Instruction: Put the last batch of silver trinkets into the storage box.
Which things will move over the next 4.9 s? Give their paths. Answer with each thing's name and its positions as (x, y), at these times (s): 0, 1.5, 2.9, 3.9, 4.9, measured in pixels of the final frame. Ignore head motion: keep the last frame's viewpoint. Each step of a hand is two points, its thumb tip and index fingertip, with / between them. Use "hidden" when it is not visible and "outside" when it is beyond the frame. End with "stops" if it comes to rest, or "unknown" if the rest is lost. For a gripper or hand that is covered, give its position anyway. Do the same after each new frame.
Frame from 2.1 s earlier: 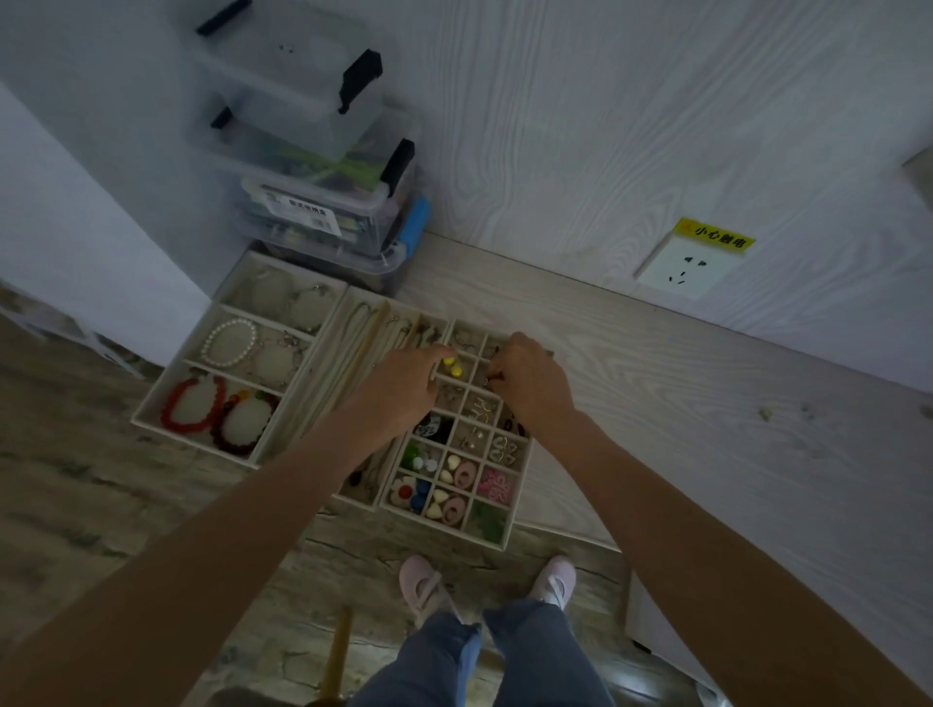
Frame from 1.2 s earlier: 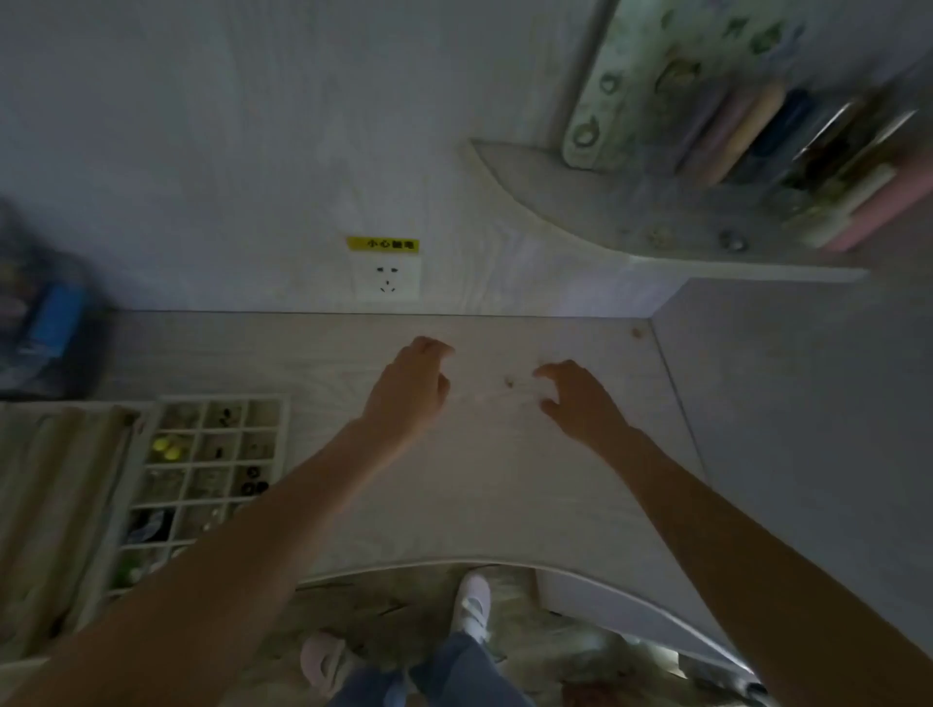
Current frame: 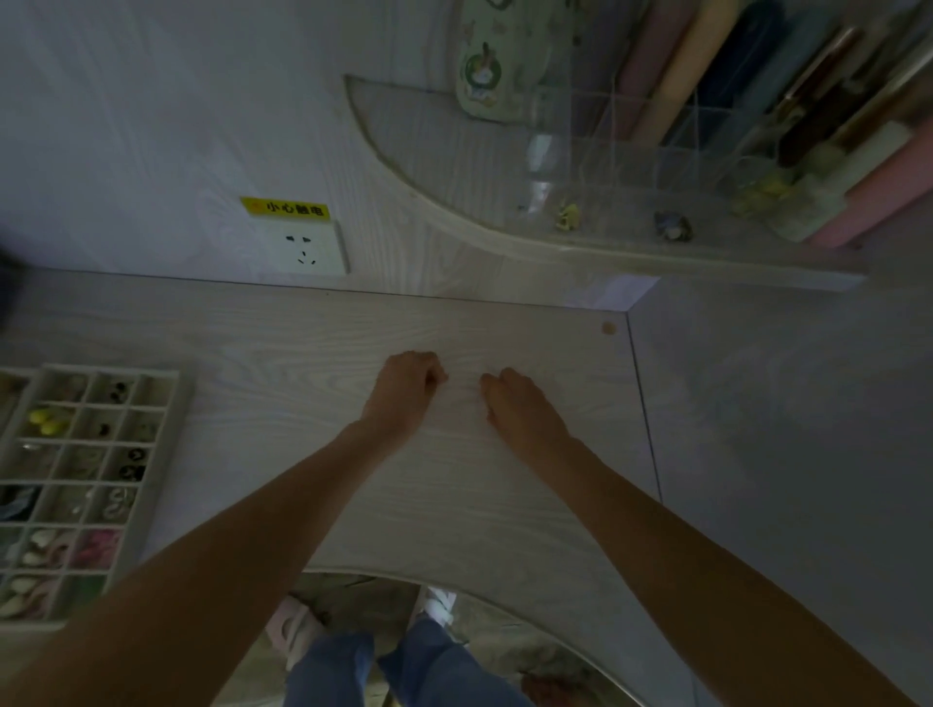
small silver earring: (443, 379) (16, 395) hidden hidden hidden
thin silver earring: hidden (29, 406) (90, 404) hidden hidden
left hand: (433, 371)/(441, 371) (12, 402)/(13, 401) outside/(34, 397) outside/(25, 408) outside/(15, 387)
right hand: (493, 394)/(485, 383) (24, 394)/(9, 400) (91, 409)/(97, 401) (104, 418)/(128, 416) (118, 411)/(127, 415)

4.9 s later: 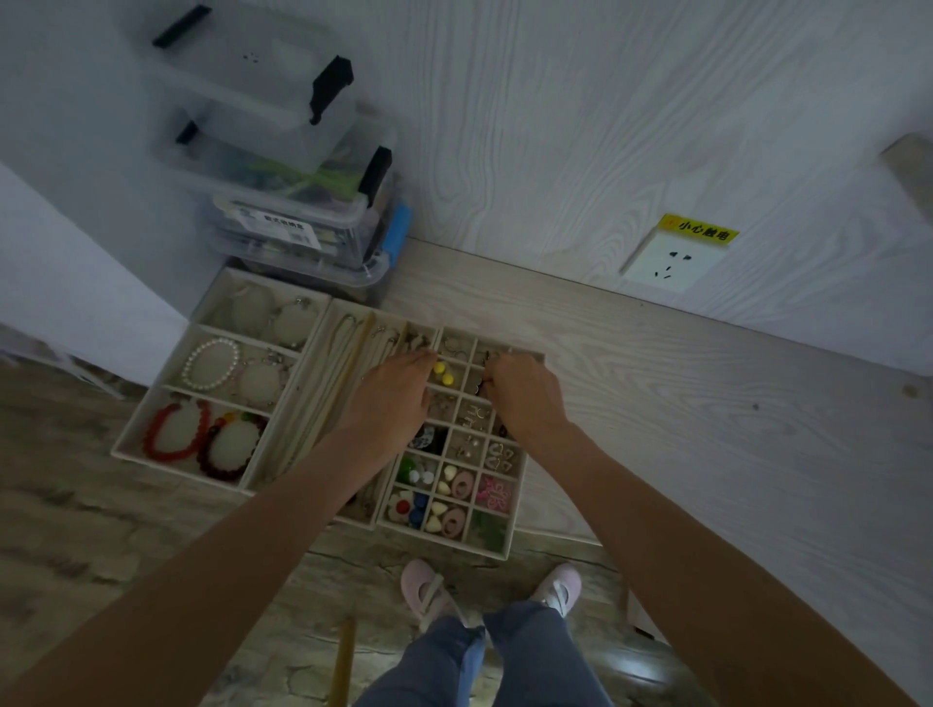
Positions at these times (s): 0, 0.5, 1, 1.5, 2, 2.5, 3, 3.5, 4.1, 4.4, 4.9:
thin silver earring: hidden (506, 359) (544, 350) (523, 351) (525, 353) (533, 351) (541, 350) (548, 348) (537, 356) (536, 361) hidden
left hand: (423, 379)/(435, 340) (425, 379)/(436, 341) (430, 372)/(438, 347) (431, 370)/(439, 351) (428, 373)/(436, 366) stops
right hand: (498, 377)/(496, 381) (522, 355)/(504, 342) (542, 333)/(524, 344) (519, 354)/(519, 353) (527, 344)/(524, 343) (539, 354)/(534, 364) (542, 346)/(545, 355) (560, 355)/(543, 351) (537, 353)/(532, 357) (539, 364)/(533, 363) (539, 363)/(531, 366)

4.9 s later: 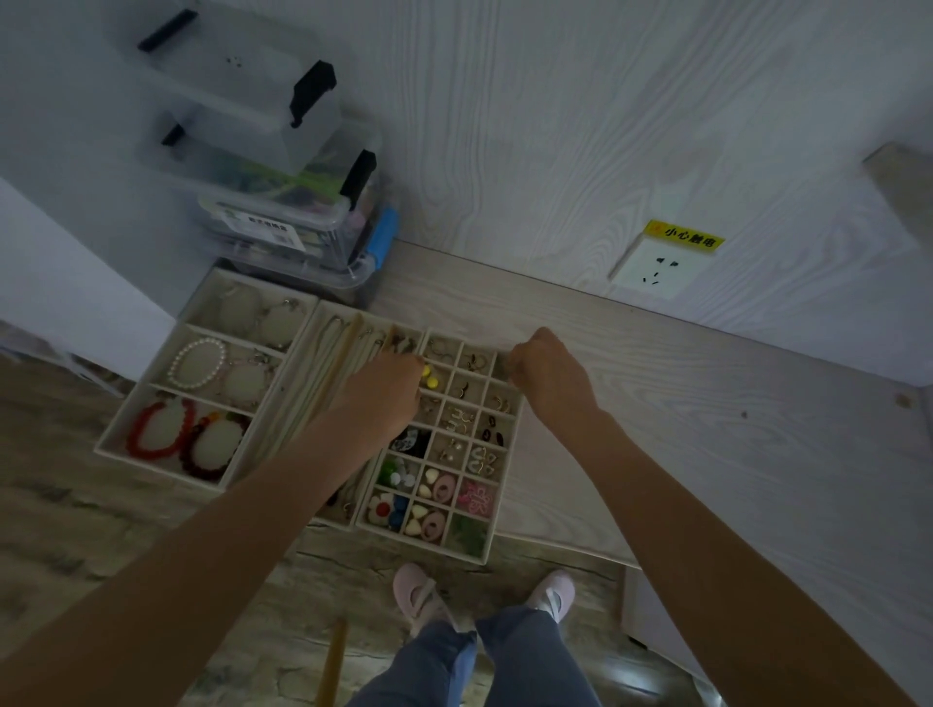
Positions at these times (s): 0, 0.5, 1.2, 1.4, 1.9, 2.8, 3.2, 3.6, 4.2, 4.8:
small round bronze-toned stud: (902, 399) (902, 399) (902, 399) (902, 399) (902, 399) (896, 420) (893, 428) (880, 418) (658, 357) (505, 402)
left hand: (409, 378)/(417, 368) (412, 378)/(416, 370) (415, 380)/(419, 366) (418, 380)/(419, 371) (529, 360)/(534, 335) (899, 413)/(915, 378) (890, 423)/(896, 395) (872, 413)/(875, 392) (654, 358)/(647, 316) (421, 395)/(456, 352)
right hand: (525, 368)/(517, 370) (521, 370)/(512, 368) (526, 370)/(526, 373) (527, 370)/(527, 373) (618, 388)/(603, 366) (917, 410)/(897, 410) (906, 427)/(898, 417) (888, 421)/(882, 418) (654, 349)/(659, 346) (517, 399)/(508, 392)

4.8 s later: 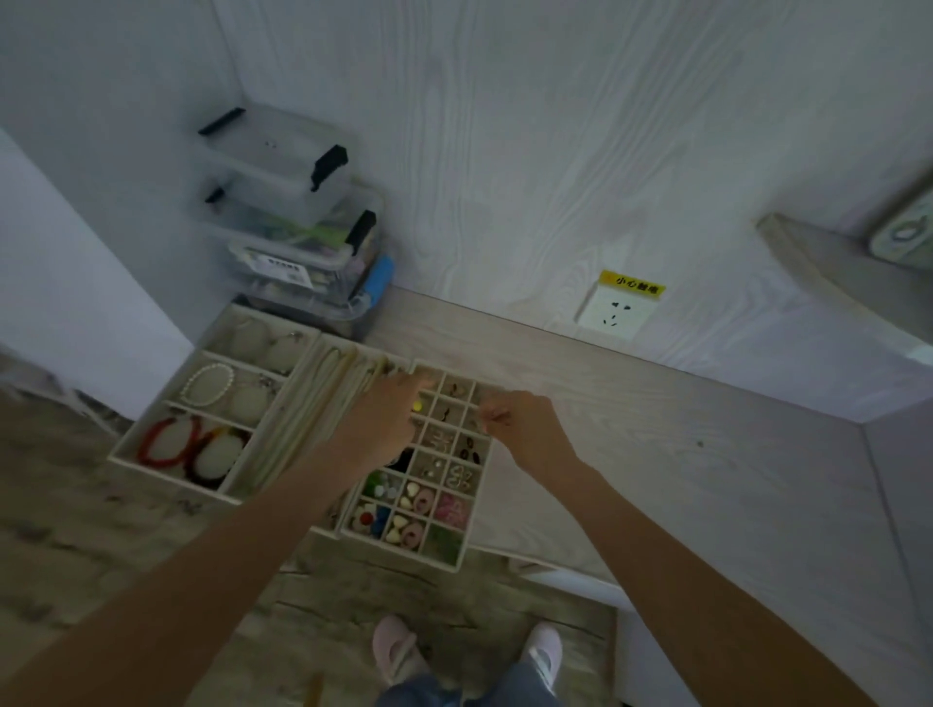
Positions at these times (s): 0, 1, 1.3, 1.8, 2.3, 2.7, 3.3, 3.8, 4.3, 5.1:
small round bronze-toned stud: (480, 420) hidden hidden (475, 450) (475, 450) (475, 450) (475, 450) (475, 450) hidden hidden
left hand: (405, 411)/(438, 375) (395, 424)/(423, 383) (396, 425)/(423, 389) stops
right hand: (490, 418)/(483, 412) (483, 436)/(478, 432) (480, 436)/(477, 429) (495, 421)/(483, 420) (483, 440)/(474, 438) (479, 444)/(470, 444) (484, 438)/(474, 443) (503, 421)/(484, 424) (480, 433)/(477, 433) (473, 431)/(464, 426)

